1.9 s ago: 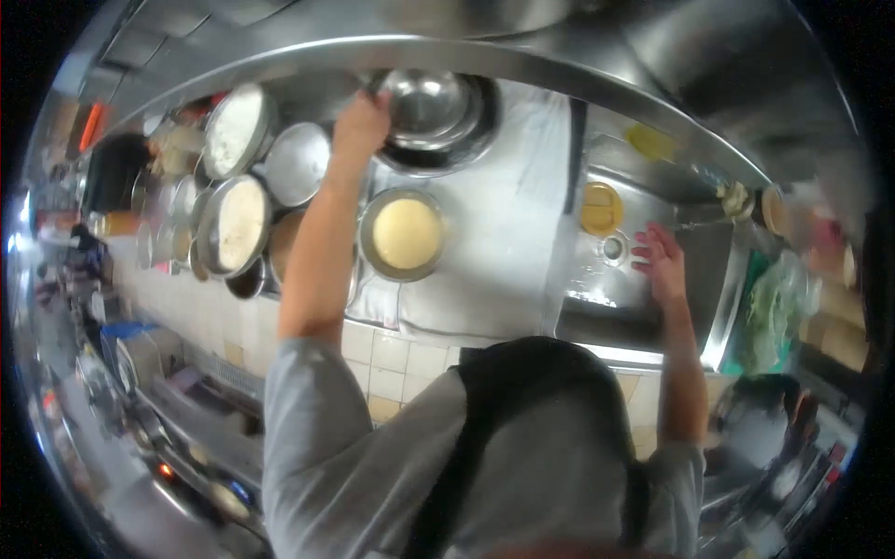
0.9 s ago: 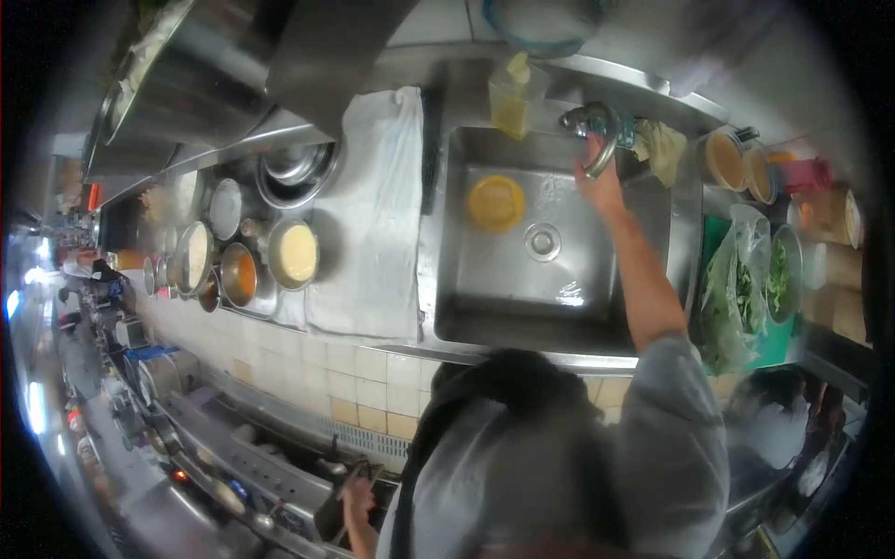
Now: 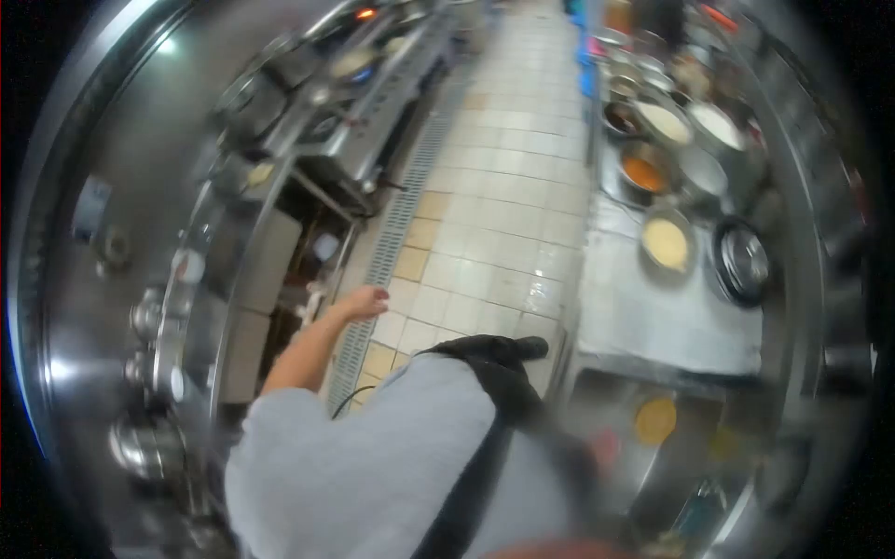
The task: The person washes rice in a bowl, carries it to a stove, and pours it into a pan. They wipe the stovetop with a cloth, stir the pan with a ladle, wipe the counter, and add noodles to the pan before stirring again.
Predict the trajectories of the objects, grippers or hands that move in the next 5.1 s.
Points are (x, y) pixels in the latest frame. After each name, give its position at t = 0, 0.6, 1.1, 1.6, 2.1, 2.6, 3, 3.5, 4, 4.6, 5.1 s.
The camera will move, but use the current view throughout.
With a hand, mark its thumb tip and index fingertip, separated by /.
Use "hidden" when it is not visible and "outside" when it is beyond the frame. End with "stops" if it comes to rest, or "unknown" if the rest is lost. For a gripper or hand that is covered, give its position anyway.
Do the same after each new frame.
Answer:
long steel ladle with wooden handle: hidden (336, 106) (336, 106) (336, 106) (336, 106) (328, 94) (330, 74) (362, 39) (361, 51) (347, 49) (347, 48)
yellow wiping cloth: (260, 173) (260, 173) (260, 173) (260, 173) (260, 173) (260, 173) (260, 173) (260, 173) (262, 170) (286, 129) (327, 87)
left hand: (384, 310)/(383, 301) (359, 299)/(359, 299) (344, 216)/(347, 222) (353, 147)/(355, 152) (350, 110)/(353, 121) (340, 91)/(341, 94) (341, 75)/(340, 78) (350, 55)/(352, 58) (268, 151)/(249, 153) (274, 113)/(273, 112) (326, 82)/(322, 80)
right hand: (603, 437)/(610, 431) (571, 245)/(579, 238) (507, 182)/(515, 174) (484, 87)/(489, 88) (421, 77)/(426, 77) (397, 69)/(401, 71) (374, 53)/(377, 58) (353, 45)/(355, 47) (362, 59)/(366, 58) (346, 60)/(352, 58) (346, 61)/(353, 59)

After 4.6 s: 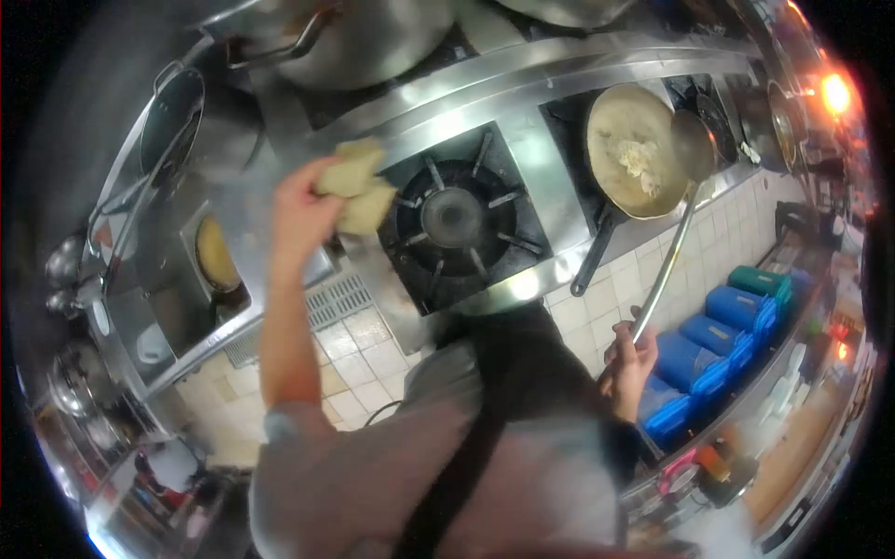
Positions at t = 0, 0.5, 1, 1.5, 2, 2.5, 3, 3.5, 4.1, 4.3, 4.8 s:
long steel ladle with wooden handle: (673, 253) (677, 246) (685, 276) (684, 291) (668, 277) (678, 287) (680, 262) (666, 267) (658, 281) (662, 289) (671, 303)
yellow wiping cloth: (357, 186) (548, 92) (542, 125) (545, 251) (373, 329) (572, 101) (495, 115) (354, 181) (418, 321) (439, 315) (527, 57)
left hand: (342, 190)/(344, 161) (560, 118)/(560, 91) (542, 149)/(543, 142) (575, 285)/(569, 271) (391, 349)/(384, 332) (551, 115)/(566, 95) (490, 130)/(509, 114) (346, 199)/(339, 172) (411, 350)/(412, 339) (431, 328)/(434, 309) (513, 79)/(531, 57)
right hand: (624, 325)/(635, 311) (623, 321)/(633, 309) (636, 336)/(644, 323) (640, 354)/(651, 336) (631, 349)/(637, 329) (634, 350)/(643, 335) (634, 334)/(645, 317) (630, 344)/(639, 322) (621, 366)/(629, 344) (623, 367)/(631, 347) (622, 371)/(634, 354)

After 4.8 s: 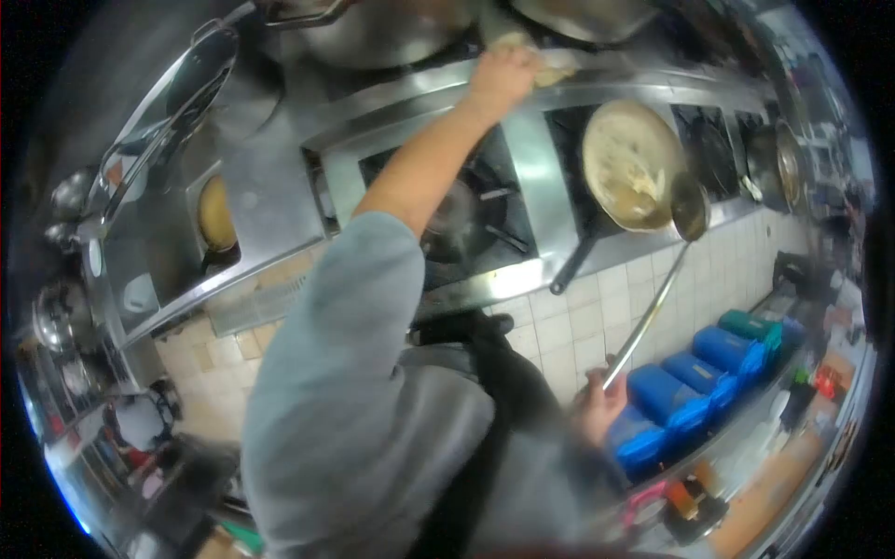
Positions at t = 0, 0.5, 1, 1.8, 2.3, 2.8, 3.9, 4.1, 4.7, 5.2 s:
long steel ladle with wooden handle: (652, 310) (629, 258) (666, 275) (669, 277) (690, 270) (677, 281) (700, 287) (690, 296) (684, 263) (691, 274)
yellow wiping cloth: (536, 60) (316, 131) (285, 203) (286, 211) stops
left hand: (519, 78)/(538, 59) (300, 152)/(307, 125) (284, 227)/(268, 201) (596, 295)/(573, 259) (588, 291)/(565, 284) (584, 288)/(564, 278) (487, 393)/(475, 391) (498, 408)/(486, 407) (476, 387)/(466, 384) (478, 392)/(468, 391)
right hand: (594, 373)/(609, 359) (579, 337)/(594, 318) (622, 336)/(635, 320) (661, 335)/(660, 323) (681, 312)/(679, 299) (669, 326)/(665, 317) (698, 338)/(693, 328) (692, 352)/(689, 340) (683, 309)/(681, 300) (688, 317)/(684, 308)

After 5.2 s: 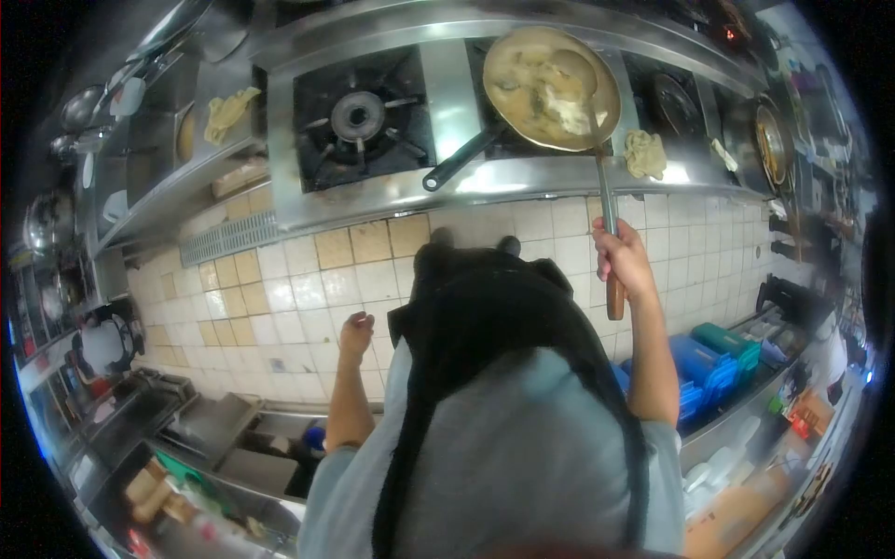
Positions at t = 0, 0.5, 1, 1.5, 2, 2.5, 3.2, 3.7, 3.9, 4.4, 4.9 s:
long steel ladle with wooden handle: (603, 179) (568, 179) (591, 173) (577, 184) (603, 166) (595, 187) (587, 175) (596, 145) (585, 152) (599, 197) (606, 222)
left hand: (371, 317)/(366, 316) (368, 319)/(363, 317) (366, 314)/(361, 313) (367, 314)/(362, 313) (367, 325)/(362, 323) (369, 321)/(365, 319) (364, 317)/(359, 315) (364, 316)/(360, 314) (364, 314)/(361, 313) (357, 289)/(353, 287) (363, 277)/(358, 274)
right hand: (599, 232)/(598, 225) (579, 242)/(573, 236) (590, 240)/(586, 232) (581, 254)/(577, 246) (598, 224)/(598, 220) (593, 250)/(592, 244) (589, 241)/(586, 234) (606, 213)/(615, 195) (599, 235)/(607, 221) (615, 283)/(625, 262) (627, 319)/(640, 282)

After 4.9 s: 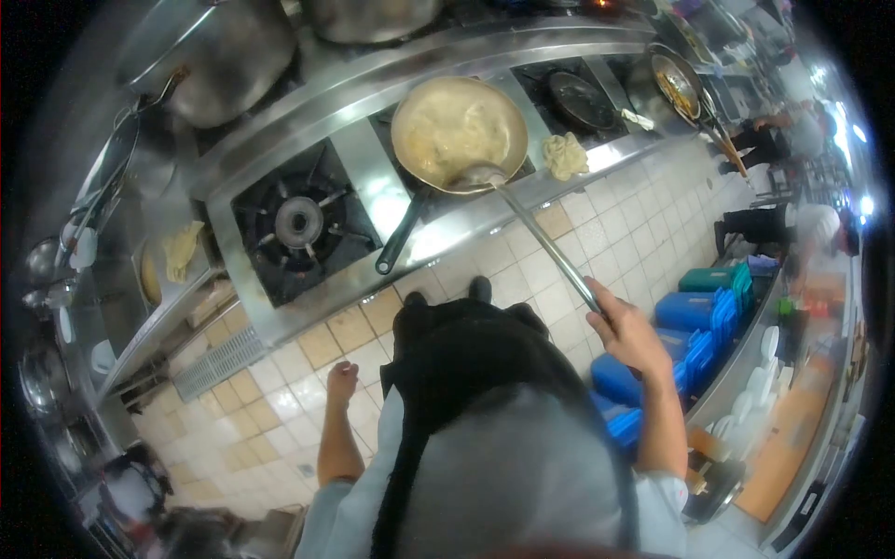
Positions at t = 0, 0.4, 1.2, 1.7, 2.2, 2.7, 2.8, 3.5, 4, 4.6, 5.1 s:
long steel ladle with wooden handle: (544, 243) (528, 218) (541, 198) (534, 220) (498, 229) (514, 238) (514, 239) (527, 220) (546, 193) (518, 220) (546, 211)
left hand: (355, 366)/(350, 365) (349, 375)/(344, 374) (359, 400)/(356, 400) stops
right hand: (595, 317)/(594, 280) (571, 288)/(567, 251) (554, 237)/(556, 205) (555, 264)/(550, 245) (517, 265)/(506, 251) (526, 282)/(520, 255) (527, 283)/(521, 256) (534, 259)/(532, 237) (553, 235)/(558, 209) (534, 264)/(530, 239) (555, 256)/(554, 227)

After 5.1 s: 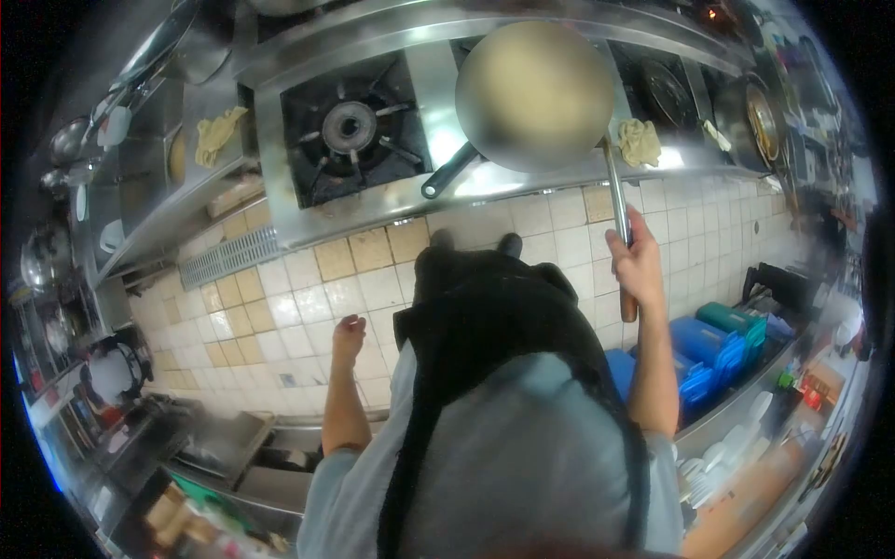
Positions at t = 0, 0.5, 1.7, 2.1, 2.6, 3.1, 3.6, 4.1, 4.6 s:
long steel ladle with wooden handle: (617, 187) (605, 190) (615, 196) (635, 195) (592, 198) (579, 183) (631, 184) (606, 181) (589, 194)
right hand: (613, 235)/(620, 206) (604, 234)/(609, 211) (611, 234)/(608, 217) (630, 236)/(637, 216) (611, 251)/(599, 238) (581, 219)/(573, 205) (624, 220)/(630, 195) (600, 213)/(601, 195) (598, 244)/(589, 227)

